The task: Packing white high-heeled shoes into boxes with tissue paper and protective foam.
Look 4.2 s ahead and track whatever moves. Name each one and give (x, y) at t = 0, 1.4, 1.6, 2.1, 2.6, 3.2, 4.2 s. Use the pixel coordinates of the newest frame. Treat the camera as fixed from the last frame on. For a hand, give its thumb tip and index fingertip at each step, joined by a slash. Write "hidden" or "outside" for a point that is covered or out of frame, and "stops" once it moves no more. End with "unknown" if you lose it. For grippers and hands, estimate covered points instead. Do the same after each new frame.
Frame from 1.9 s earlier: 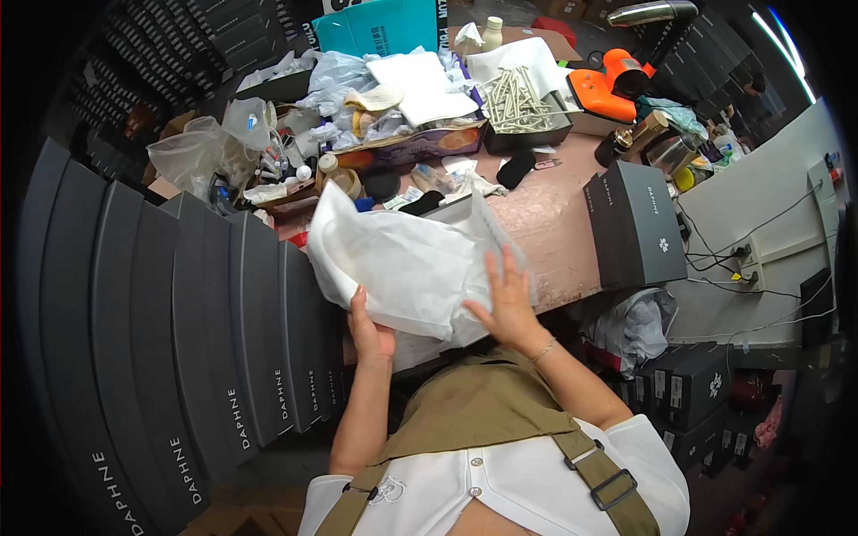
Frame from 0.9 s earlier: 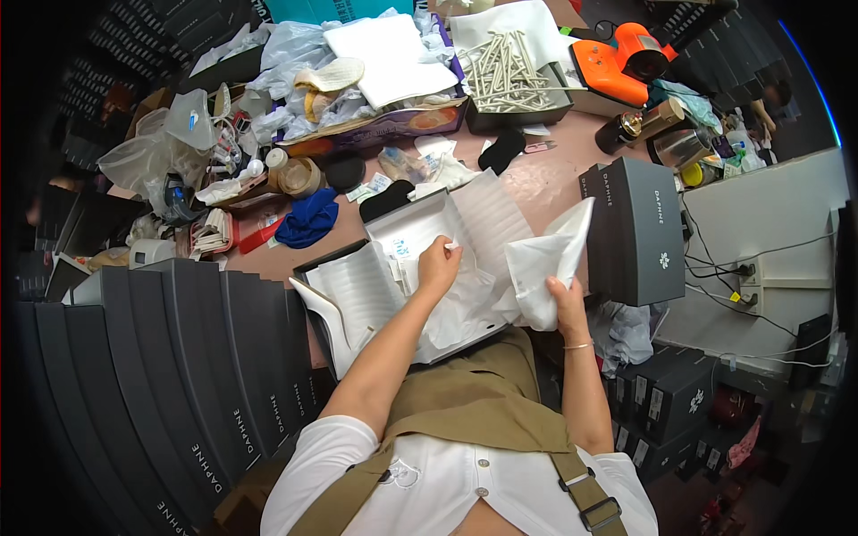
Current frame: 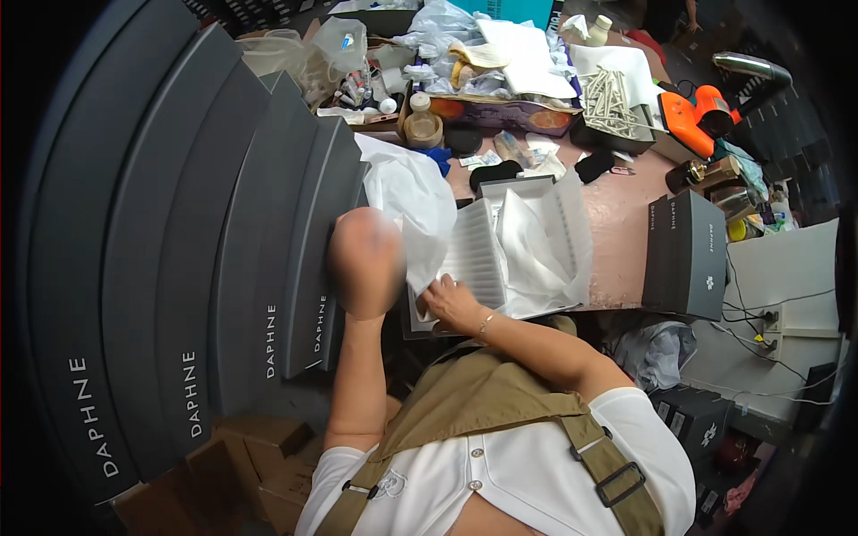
white high-heeled shoe: (424, 308) (485, 251) (481, 252) (461, 277) (464, 288) (464, 290) (561, 235)
white tissue shoe bag: (410, 205) (511, 210) (509, 207) (507, 242) (526, 260) (528, 259) (436, 252)
left hand: (390, 227)/(378, 222) (458, 261)/(479, 252) (455, 257)/(477, 247) (458, 272)/(472, 268) (465, 278)/(478, 275) (473, 278)/(485, 274) (414, 278)/(408, 279)
right hand: (440, 321)/(424, 288) (489, 326)/(479, 309) (486, 326)/(472, 311) (499, 337)/(496, 322) (493, 335)/(494, 323) (489, 335)/(489, 326) (615, 265)/(580, 251)

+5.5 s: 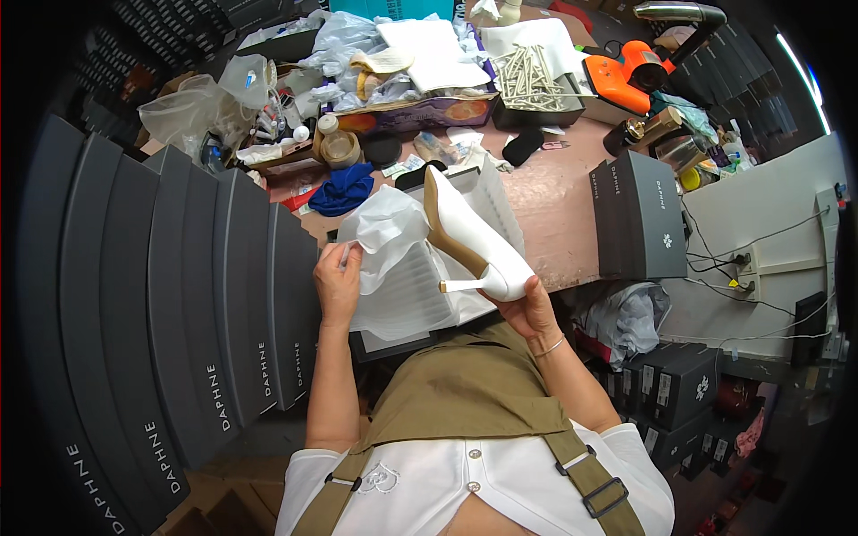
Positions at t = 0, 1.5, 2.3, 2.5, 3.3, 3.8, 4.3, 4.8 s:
white shoe wrapped in a white bag: (455, 242) (455, 242) (455, 242) (455, 242) (478, 236) (483, 249) hidden hidden
white high-heeled shoe: (473, 244) (463, 281) (495, 243) (539, 230) hidden hidden hidden hidden
white tissue shoe bag: (385, 233) (391, 227) (482, 222) (538, 219) (584, 226) (584, 226) (584, 226) (574, 230)
ribbed white foam sheet: (402, 297) (402, 297) (402, 297) (402, 297) (376, 271) (459, 244) (458, 240) (450, 244)
translucent white foam sheet: (499, 208) (499, 208) (499, 208) (499, 208) (499, 208) (529, 211) (516, 226) (516, 226)
left hand: (357, 245)/(355, 243) (387, 259)/(381, 244) (526, 311)/(546, 296) (542, 339)/(558, 317) (403, 317)/(406, 312) (458, 336)/(441, 294) (490, 284)/(474, 265) (481, 271)/(478, 246)
right hand: (537, 278)/(495, 255) (519, 286)/(500, 292) (519, 258)/(497, 234) (549, 244)/(537, 226) (477, 271)/(475, 251) (538, 247)/(549, 222) (550, 230)/(541, 219) (582, 219)/(582, 215)

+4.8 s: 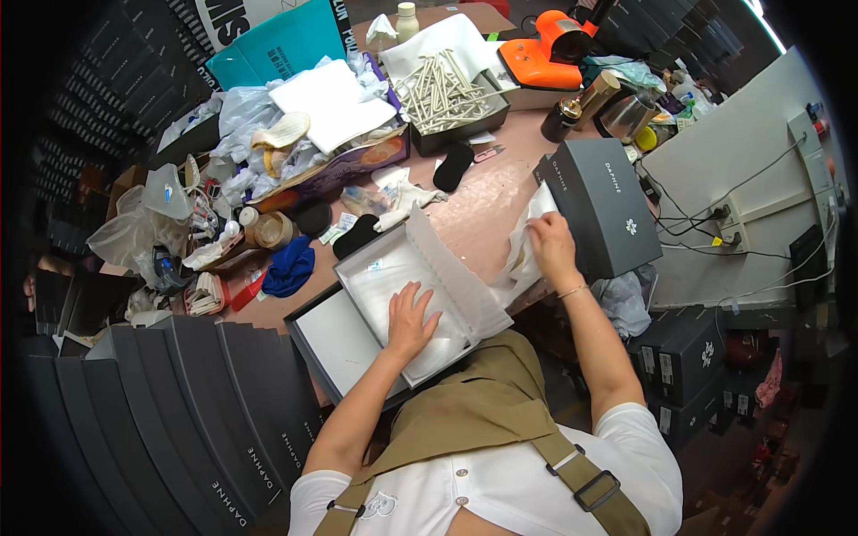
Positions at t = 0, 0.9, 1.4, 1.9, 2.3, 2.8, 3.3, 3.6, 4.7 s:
white tissue shoe bag: (527, 244) (397, 354) (403, 296) hidden hidden hidden hidden hidden hidden
dark gray shoebox base: (406, 299) (406, 299) (406, 299) (406, 299) (406, 299) (470, 269) (601, 205) stops
dark gray DAPHNE shoebox lid: (341, 346) (341, 346) (345, 352) (335, 338) (440, 296) (477, 262) (641, 189) stops
translucent white foam sheet: (456, 275) (456, 275) (456, 275) (405, 303) hidden hidden hidden hidden hidden
left hand: (440, 313)/(432, 289) (367, 346)/(328, 307) (386, 356)/(381, 350) (358, 400)/(364, 386) (431, 352)/(397, 331) (446, 335)/(437, 304) (446, 358)/(437, 326) (406, 386)/(384, 352) (402, 341)/(410, 337)
right hand: (532, 231)/(532, 226) (442, 398)/(415, 351) (469, 365)/(474, 366) (419, 332)/(411, 296) (472, 276)/(472, 271) (526, 272)/(524, 240) (578, 110)/(567, 60) unknown

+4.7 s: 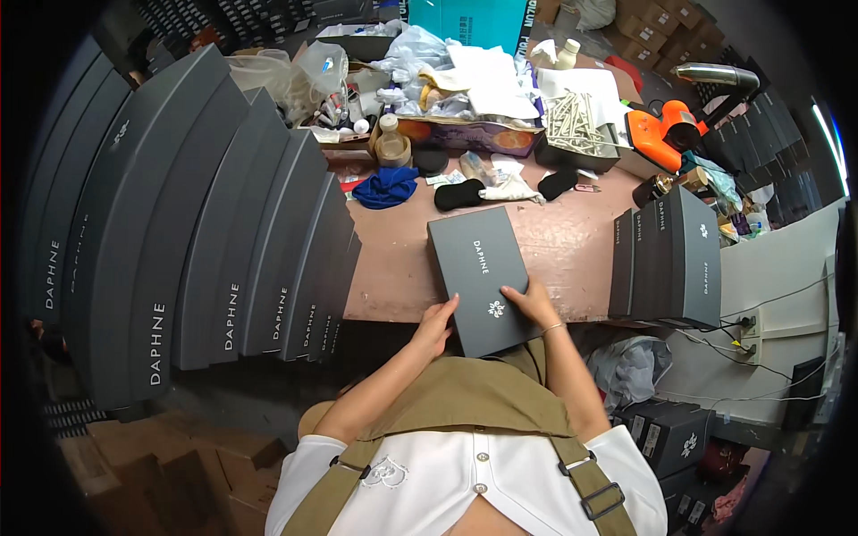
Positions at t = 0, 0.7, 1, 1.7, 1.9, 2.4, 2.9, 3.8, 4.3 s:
dark gray shoebox base: (469, 284) (484, 273) stops
dark gray DAPHNE shoebox lid: (485, 279) (386, 288) (397, 285) stops
ribbed white foam sheet: hidden (476, 278) (481, 277) (432, 268) (416, 268) (436, 245) stops
white tissue shoe bag: hidden hidden hidden (466, 273) (483, 296) (449, 270) (422, 265) (389, 264) (389, 264)
white high-heeled shoe: hidden hidden hidden hidden (477, 296) (442, 274) (514, 293) (466, 267) (451, 262)
left hand: (453, 296)/(456, 301) (370, 281)/(350, 250) (474, 358)/(474, 346) (448, 290)/(430, 280) (439, 264)/(427, 254) (376, 245)/(410, 240) (344, 229)/(358, 230) (459, 264)/(451, 252) (418, 239)/(465, 248)
right hand: (502, 290)/(519, 273) (485, 302)/(511, 252) (499, 302)/(517, 273) (474, 315)/(479, 292) (488, 312)/(483, 292) (483, 307)/(481, 279) (552, 298)/(536, 287) (462, 292)/(469, 294) (476, 229)/(484, 206)

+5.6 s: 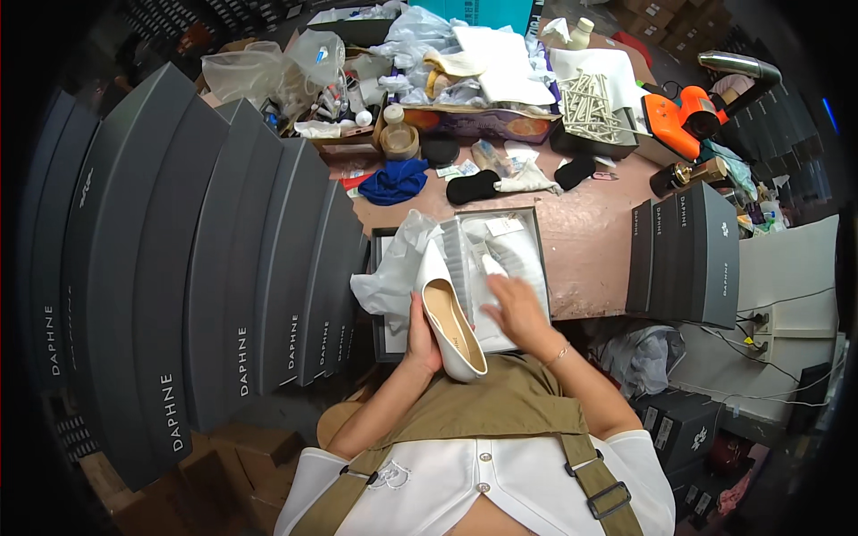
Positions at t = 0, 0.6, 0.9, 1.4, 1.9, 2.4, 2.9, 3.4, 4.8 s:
white high-heeled shoe: (448, 308) (465, 344) (467, 352) (465, 347) (469, 334) (473, 355) (466, 347) (468, 352) (456, 323)
white toe shaper insert: (493, 267) (493, 267) (493, 267) (493, 267) (493, 267) (493, 267) (493, 267) (493, 267) (451, 312)
left hand: (413, 289)/(454, 291) (441, 270)/(447, 270) (442, 275)/(442, 270) (430, 267)/(444, 271) (446, 261)/(461, 262) (450, 278)/(462, 279) (427, 270)/(451, 272) (428, 270)/(446, 275) (424, 296)/(452, 293)
right hand: (475, 318)/(476, 292) (431, 322)/(433, 315) (433, 333)/(442, 327) (434, 332)/(435, 326) (451, 307)/(453, 302) (457, 320)/(465, 314) (454, 349)/(441, 334) (437, 338)/(434, 328) (467, 335)/(465, 326)

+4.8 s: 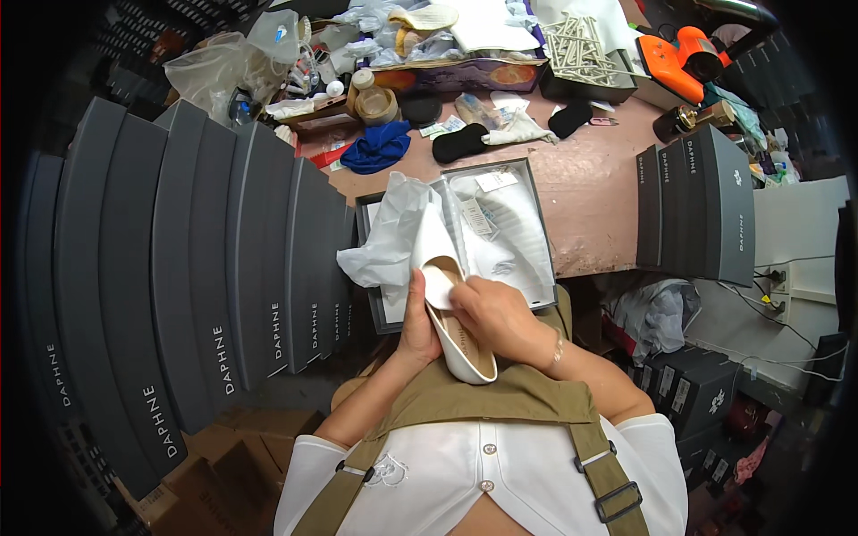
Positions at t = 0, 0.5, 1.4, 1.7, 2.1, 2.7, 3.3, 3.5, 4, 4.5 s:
white high-heeled shoe: (449, 295) (456, 304) (445, 294) (448, 284) (445, 292) (456, 288) (456, 287) (420, 267) (418, 268) (435, 259)
white toe shaper insert: (440, 285) (441, 288) (442, 267) hidden hidden hidden hidden hidden hidden hidden
left hand: (411, 270)/(444, 263) (424, 278)/(448, 272) (438, 269)/(435, 256) (428, 261)/(434, 249) (436, 278)/(425, 251) (441, 266)/(434, 242) (446, 279)/(444, 257) (411, 261)/(434, 257) (422, 258)/(442, 265) (399, 236)/(441, 226)
right hand: (461, 307)/(458, 298) (456, 306)/(458, 303) (486, 258)/(480, 245) (457, 272)/(453, 261) (474, 273)/(477, 230) (457, 290)/(454, 272) (453, 259)/(454, 208) (469, 283)/(467, 221) (458, 308)/(455, 294) (484, 277)/(468, 276)

